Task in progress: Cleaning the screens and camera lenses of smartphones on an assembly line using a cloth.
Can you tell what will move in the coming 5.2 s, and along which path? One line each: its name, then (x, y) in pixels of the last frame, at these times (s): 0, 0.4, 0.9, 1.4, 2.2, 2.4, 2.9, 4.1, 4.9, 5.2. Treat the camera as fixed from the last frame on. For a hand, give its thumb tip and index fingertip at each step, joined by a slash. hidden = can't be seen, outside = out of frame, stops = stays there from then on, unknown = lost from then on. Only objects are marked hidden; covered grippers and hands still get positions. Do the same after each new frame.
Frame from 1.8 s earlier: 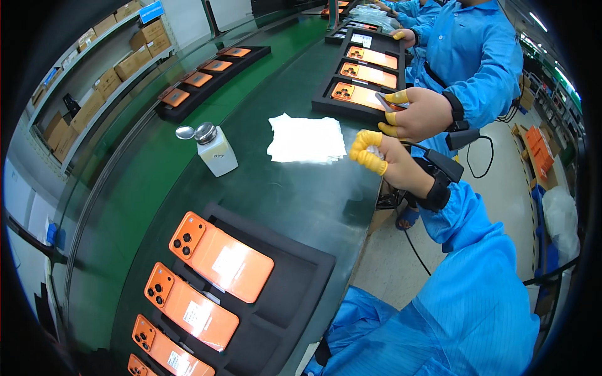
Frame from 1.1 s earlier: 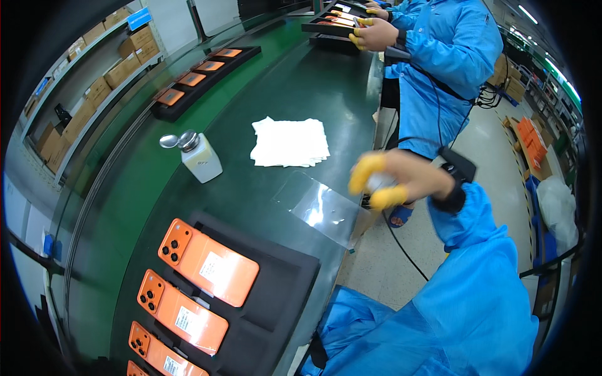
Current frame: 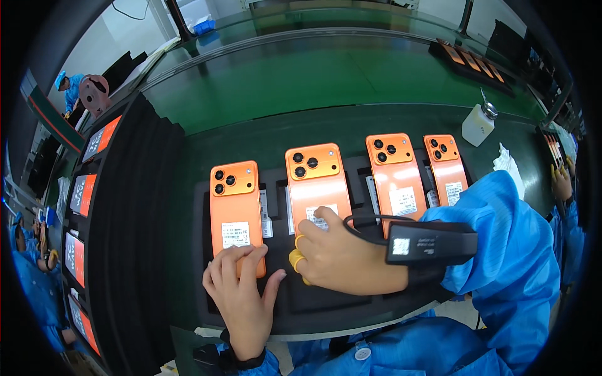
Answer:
small white cleaning cloth: (402, 222) (313, 201) (385, 104) (448, 8) hidden hidden hidden (392, 209) hidden hidden
clear protective film: (319, 196) (317, 208) (303, 181) (398, 11) (486, 224) (487, 235) hidden hidden hidden hidden
clear protective film: (397, 186) (397, 186) (397, 186) (397, 186) (397, 186) (397, 186) (397, 186) (385, 175) (382, 172) (384, 126)
left hand: (282, 274)/(263, 252) (336, 268)/(270, 232) (336, 248)/(288, 217) (329, 253)/(281, 216) (313, 254)/(274, 211) (313, 260)/(277, 215) (349, 244)/(348, 204) (406, 234)/(370, 186) (405, 220)/(378, 167) (402, 220)/(378, 163)
right hand: (307, 271)/(309, 258) (303, 216)/(305, 212) (292, 168)/(288, 173) outside (490, 267)/(494, 259) (494, 276)/(495, 258) (417, 242)/(418, 233) (397, 219)/(384, 218) (383, 155)/(374, 163) (391, 93)/(385, 97)

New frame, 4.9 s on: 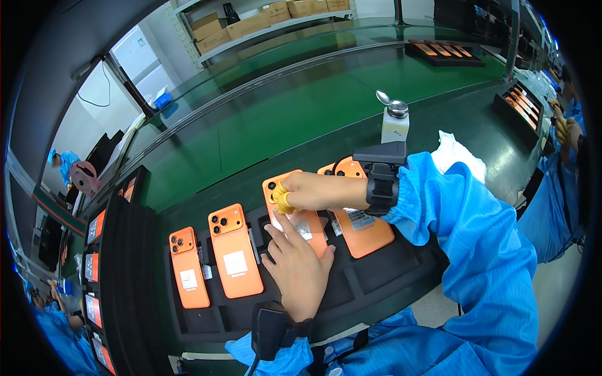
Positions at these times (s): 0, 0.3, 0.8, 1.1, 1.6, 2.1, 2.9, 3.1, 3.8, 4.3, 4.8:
small white cleaning cloth: hidden hidden (478, 66) (494, 151) (487, 235) (447, 230) (380, 221) (380, 213) (381, 210) (352, 143) (419, 53)
clear protective film: (295, 212) (286, 172) (389, 37) (524, 121) (448, 220) stops
clear protective film: (358, 214) (358, 214) (358, 214) (358, 214) (358, 214) (358, 214) (354, 202) (353, 203) (354, 192) (346, 160) (393, 69)
left hand: (329, 249)/(276, 214) (325, 250)/(275, 211) (323, 255)/(275, 213) (299, 256)/(271, 212) (307, 256)/(274, 217) (308, 260)/(291, 237) (385, 247)/(346, 208) (384, 242)/(343, 201) (379, 242)/(340, 205) (376, 246)/(346, 200) (376, 248)/(353, 199)
right hand: (283, 201)/(281, 208) (272, 146)/(273, 149) (467, 24)/(443, 26) (544, 140)/(540, 131) (473, 262)/(479, 244) (356, 257)/(356, 248) (362, 216)/(356, 222) (353, 208)/(349, 216) (357, 199)/(360, 210) (334, 121)/(329, 128) (417, 30)/(402, 24)

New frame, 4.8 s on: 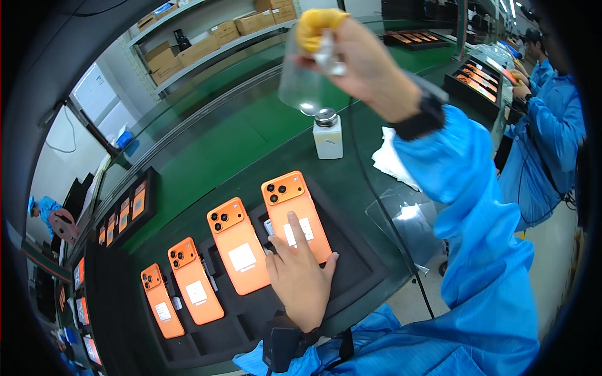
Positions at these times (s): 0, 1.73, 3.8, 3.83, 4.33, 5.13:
small white cleaning cloth: (328, 55) hidden (135, 277) (136, 279) (137, 288) (133, 288)
clear protective film: (301, 80) (257, 263) hidden hidden hidden hidden
left hand: (330, 258)/(290, 216) (241, 342)/(217, 319) unknown
right hand: (322, 31)/(304, 29) (277, 229)/(260, 204) (144, 280)/(136, 277) (142, 280)/(134, 277) (142, 284)/(136, 284) (137, 284)/(133, 284)

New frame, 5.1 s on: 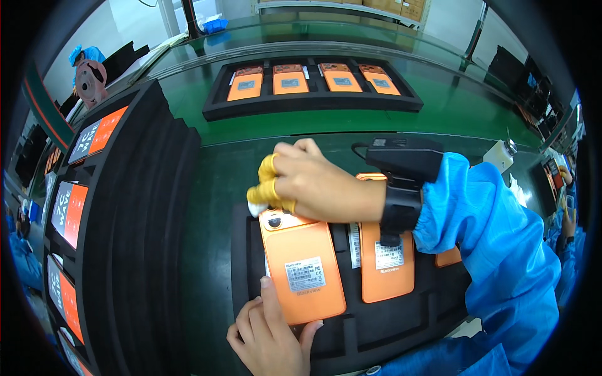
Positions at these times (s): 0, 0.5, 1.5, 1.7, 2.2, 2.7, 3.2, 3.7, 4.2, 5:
small white cleaning cloth: (256, 208) (257, 224) (222, 183) (220, 206) (211, 197) (209, 165) (191, 170) (191, 173) (182, 176) (173, 171)
left hand: (320, 320)/(265, 281) (297, 316)/(241, 276) (259, 305)/(209, 262) (250, 304)/(200, 259) (234, 298)/(188, 253) unknown
right hand: (276, 203)/(262, 200) (279, 216)/(257, 216) (235, 198)/(224, 194) (241, 214)/(223, 210) (232, 199)/(217, 200) (223, 166)/(211, 158) (187, 164)/(190, 163) (197, 181)/(181, 171) (183, 191)/(176, 184) (173, 184)/(166, 178)

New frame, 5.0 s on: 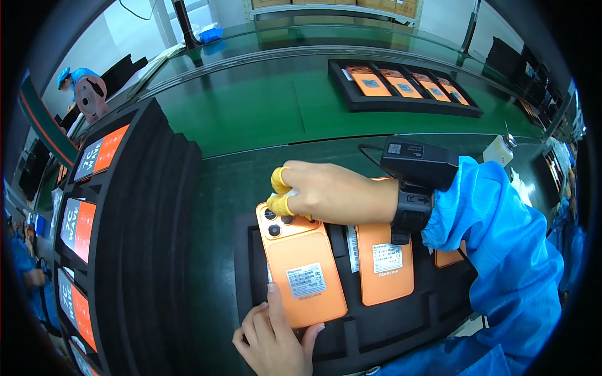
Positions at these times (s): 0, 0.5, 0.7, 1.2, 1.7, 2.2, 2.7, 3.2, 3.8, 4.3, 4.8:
small white cleaning cloth: (288, 194) (279, 206) (275, 211) (303, 195) (577, 173) (374, 183) (329, 166) (355, 185) (307, 205) (309, 213) (316, 216)
right hand: (290, 212)/(275, 204) (274, 221)/(267, 213) (286, 212)/(271, 200) (304, 192)/(314, 186) unknown

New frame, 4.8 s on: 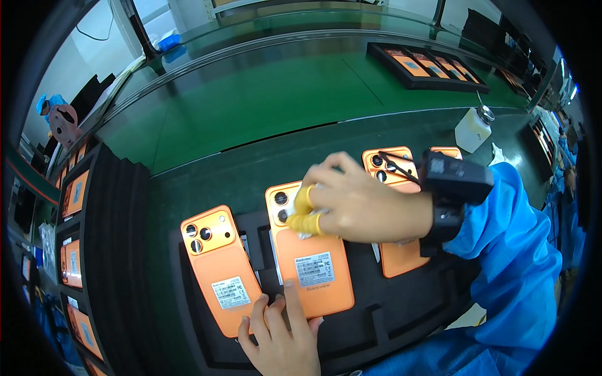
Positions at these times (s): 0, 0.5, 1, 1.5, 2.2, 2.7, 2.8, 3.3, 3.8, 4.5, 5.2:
small white cleaning cloth: (304, 233) (284, 197) (284, 194) (292, 211) (356, 177) (349, 160) (355, 176) (364, 156) hidden hidden (432, 138)
left hand: (317, 325)/(291, 288) (312, 324)/(285, 286) (306, 322)/(281, 285) (300, 321)/(276, 284) (353, 304)/(318, 267) (380, 281)/(348, 234) (377, 274)/(352, 228) (379, 277)/(353, 230) (384, 276)/(356, 230) (382, 278)/(353, 232) (397, 278)/(380, 220)
right hand: (319, 225)/(313, 219) (300, 207)/(281, 199) (305, 205)/(286, 200) (311, 209)/(292, 205) (364, 178)/(351, 166) (367, 177)/(352, 165) (375, 193)/(358, 185) (374, 162)/(364, 151) (364, 173)/(351, 164) (377, 171)/(368, 167) (440, 141)/(431, 130)

